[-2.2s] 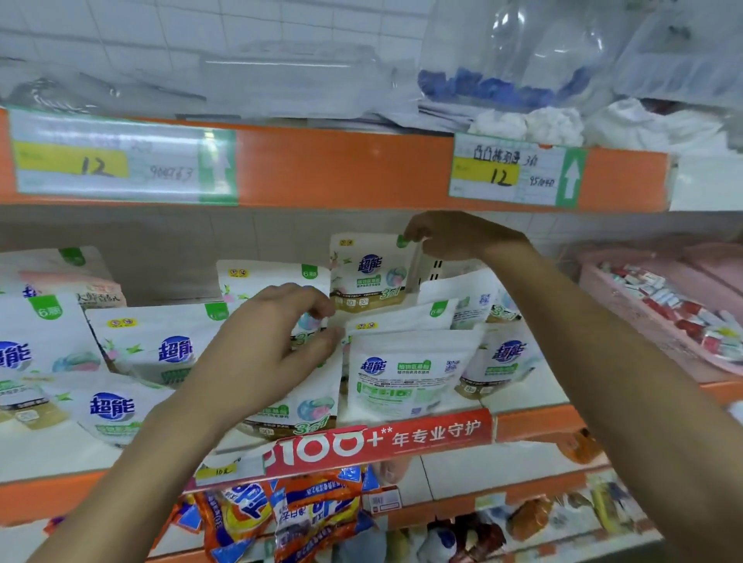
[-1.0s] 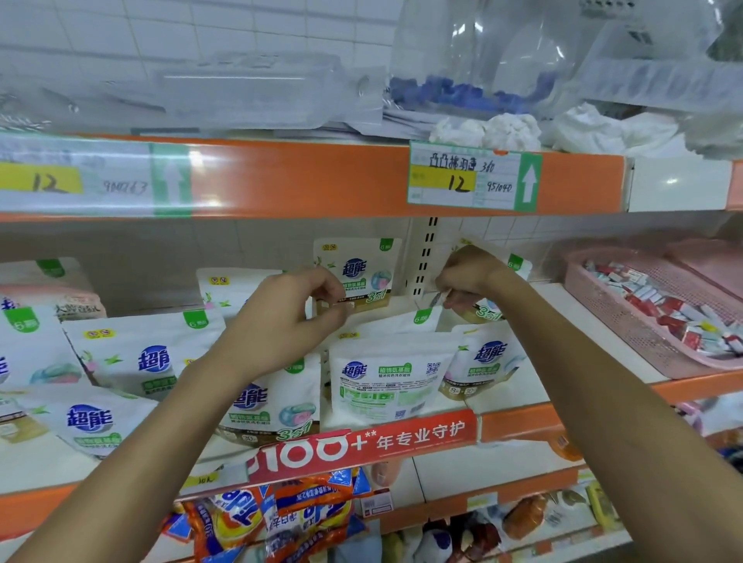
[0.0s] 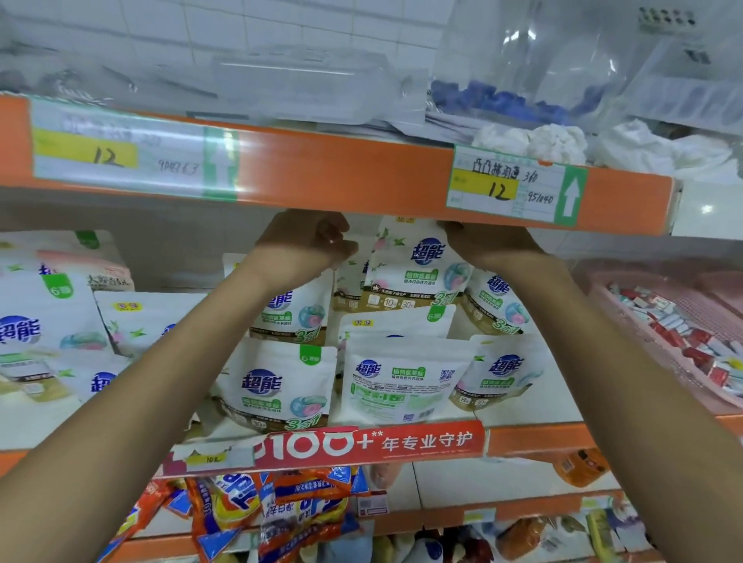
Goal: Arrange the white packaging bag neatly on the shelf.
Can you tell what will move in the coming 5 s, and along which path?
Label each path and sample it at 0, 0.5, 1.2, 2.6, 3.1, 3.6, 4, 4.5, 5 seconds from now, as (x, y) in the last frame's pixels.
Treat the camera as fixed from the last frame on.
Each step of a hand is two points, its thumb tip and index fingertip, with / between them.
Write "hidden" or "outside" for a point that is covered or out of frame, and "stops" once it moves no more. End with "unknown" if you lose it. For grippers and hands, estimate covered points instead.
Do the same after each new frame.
white detergent pouch: (418, 262) (382, 286) (375, 281) (415, 264) stops
white detergent pouch: (502, 371) (502, 371) (502, 371) (532, 360) (507, 307) (425, 294) (408, 279) (445, 292) (445, 292)
left hand: (357, 242)/(351, 232) (278, 280)/(279, 275) (307, 281)/(308, 271) (427, 346)/(423, 308) (433, 317)/(413, 294) (380, 306)/(354, 280) (366, 306)/(344, 281) (377, 309)/(356, 287) (389, 322)/(371, 303)
right hand: (444, 212)/(442, 220) (401, 258)/(382, 254) (404, 245)/(396, 229) (543, 360)/(543, 343) (525, 312)/(519, 302) (446, 305)/(441, 302) (429, 305)/(434, 306) (475, 356)/(466, 342) (456, 370)/(447, 369)

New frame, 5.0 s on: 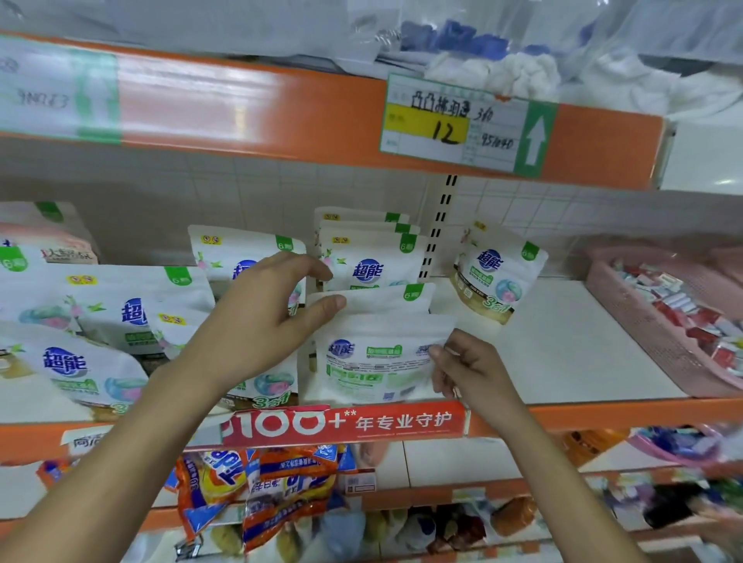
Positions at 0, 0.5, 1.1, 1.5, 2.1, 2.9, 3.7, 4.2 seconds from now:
white detergent pouch: (378, 361) (464, 349) (478, 342) (495, 320) (487, 327) (460, 351) (389, 324) (377, 311)
white detergent pouch: (377, 302) (377, 302) (377, 302) (377, 302) (366, 326) (366, 305) (384, 273) (386, 261)
left hand: (346, 295)/(333, 276) (410, 348)/(413, 336) (462, 347)/(441, 360) (505, 370)/(489, 367) (367, 314)/(368, 298) (358, 286)/(366, 272) (355, 262)/(357, 263) (337, 233)/(343, 231)
right hand: (433, 349)/(422, 347) (496, 322)/(489, 318) (487, 349)/(518, 313) (476, 373)/(484, 343) (506, 354)/(502, 339) (494, 362)/(488, 350) (414, 333)/(416, 315) (405, 322)/(404, 303)

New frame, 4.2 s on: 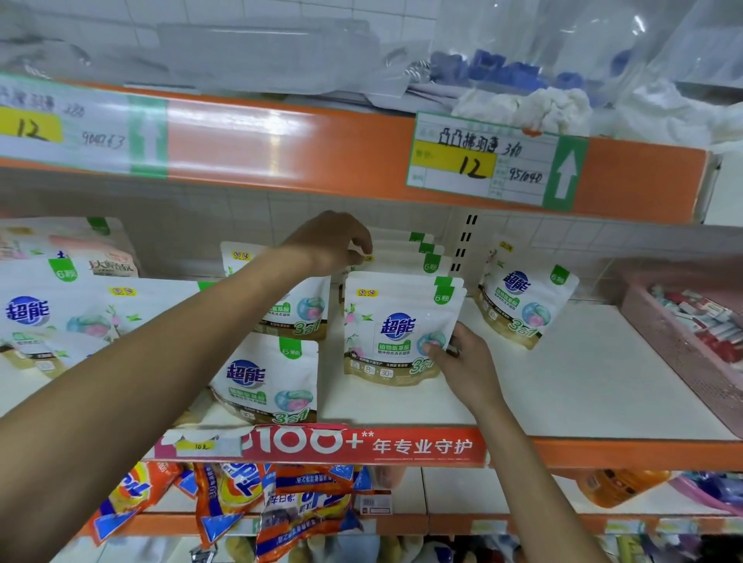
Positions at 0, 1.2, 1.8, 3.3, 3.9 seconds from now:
white detergent pouch: (398, 331) (383, 330) (380, 316) stops
white detergent pouch: (521, 293) (521, 293) (525, 286) (415, 374) (392, 366)
left hand: (361, 252)/(367, 250) (356, 249)/(359, 240) (423, 261)/(421, 247) (302, 306)/(307, 291) (162, 311)/(192, 292)
right hand: (426, 343)/(426, 323) (412, 340)/(411, 322) (508, 334)/(516, 322) (462, 374)/(453, 368) (422, 380)/(430, 369)

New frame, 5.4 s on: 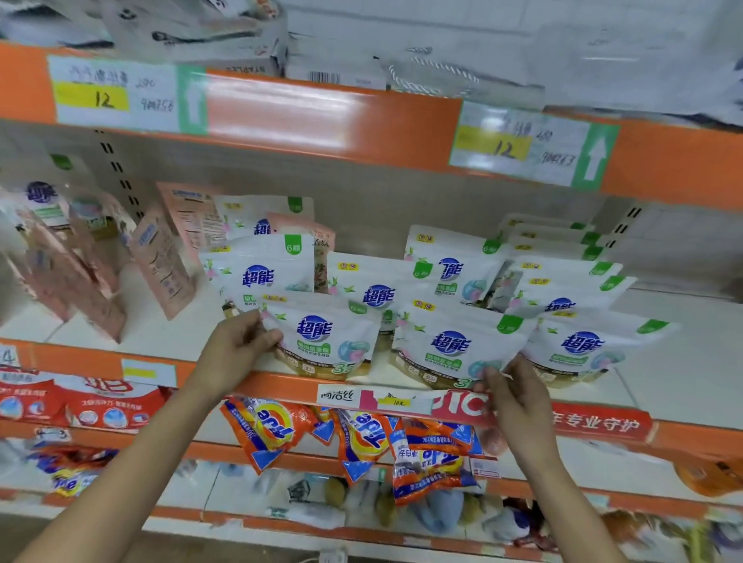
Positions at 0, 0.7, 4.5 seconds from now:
white detergent pouch: (453, 344) (435, 340) (455, 339)
white detergent pouch: (317, 334) (254, 324) (264, 326)
left hand: (277, 334)/(269, 344) (219, 328)/(204, 315) unknown
right hand: (490, 369)/(485, 364) (467, 358)/(465, 351) (491, 363)/(491, 353)

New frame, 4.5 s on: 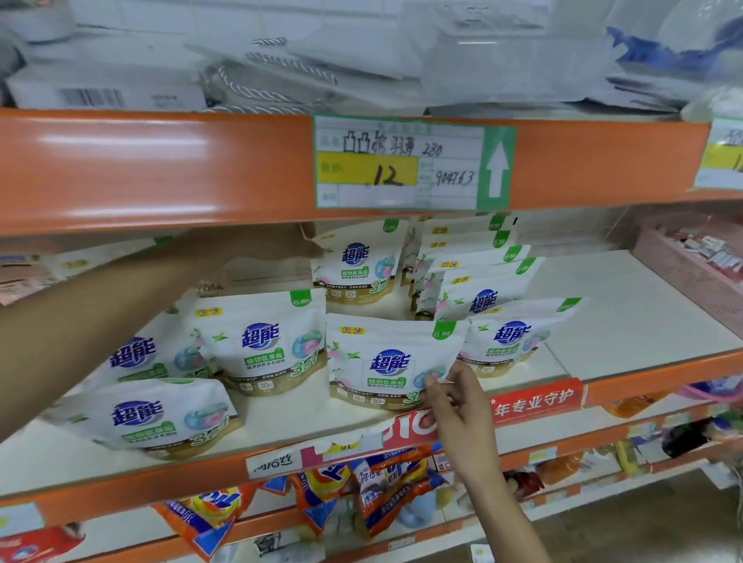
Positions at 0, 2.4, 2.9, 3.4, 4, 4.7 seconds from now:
white detergent pouch: (389, 363) (351, 289) (350, 282) (347, 273) stops
white detergent pouch: (261, 341) (261, 341) (261, 341) (261, 341) (237, 361) (358, 366)
right hand: (431, 378)/(428, 368) (386, 297)/(383, 288) unknown

